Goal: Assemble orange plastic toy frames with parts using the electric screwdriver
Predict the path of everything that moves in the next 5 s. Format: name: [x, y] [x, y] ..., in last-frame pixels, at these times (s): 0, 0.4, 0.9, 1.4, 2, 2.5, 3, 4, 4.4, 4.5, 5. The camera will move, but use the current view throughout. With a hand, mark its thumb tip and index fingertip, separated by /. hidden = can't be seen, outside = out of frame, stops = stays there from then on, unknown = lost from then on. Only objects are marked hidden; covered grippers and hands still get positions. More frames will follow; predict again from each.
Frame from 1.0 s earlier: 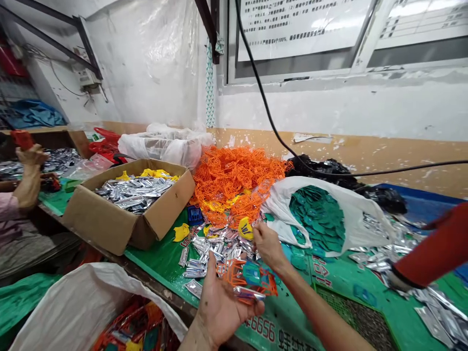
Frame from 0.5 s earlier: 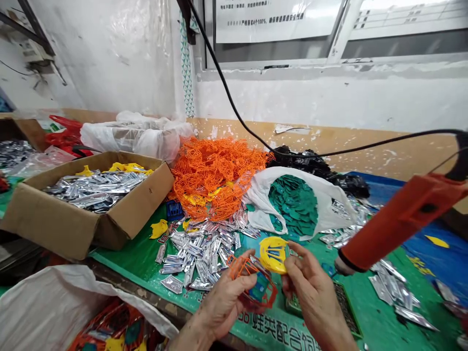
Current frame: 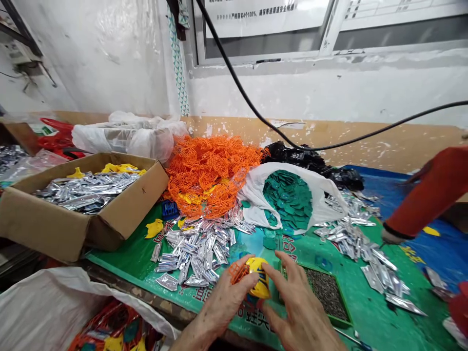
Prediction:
orange toy car frame with teal and silver parts: [241, 275] [251, 267] [264, 296] [277, 303] [278, 302] [272, 297] [260, 342] outside outside outside outside
yellow plastic toy hood with blue stripes: [257, 276] [265, 276] [288, 279] [292, 285] [291, 283] [276, 281] [272, 291] [271, 300] stops
orange electric screwdriver: [428, 197] [428, 197] [428, 197] [428, 197] [428, 197] [428, 197] [428, 197] [369, 183] [356, 180] [346, 177] [340, 226]
left hand: [260, 272]/[261, 257] [257, 298]/[257, 248] [265, 313]/[282, 275] [275, 319]/[296, 283] [276, 323]/[296, 289] [277, 298]/[281, 310] [268, 286]/[271, 300] [278, 303]/[275, 313] [279, 307]/[277, 318] stops
right hand: [268, 298]/[256, 265] [257, 293]/[254, 253] [297, 298]/[283, 257] [305, 310]/[286, 261] [287, 303]/[284, 262] [286, 284]/[272, 257] [273, 294]/[266, 270] unknown

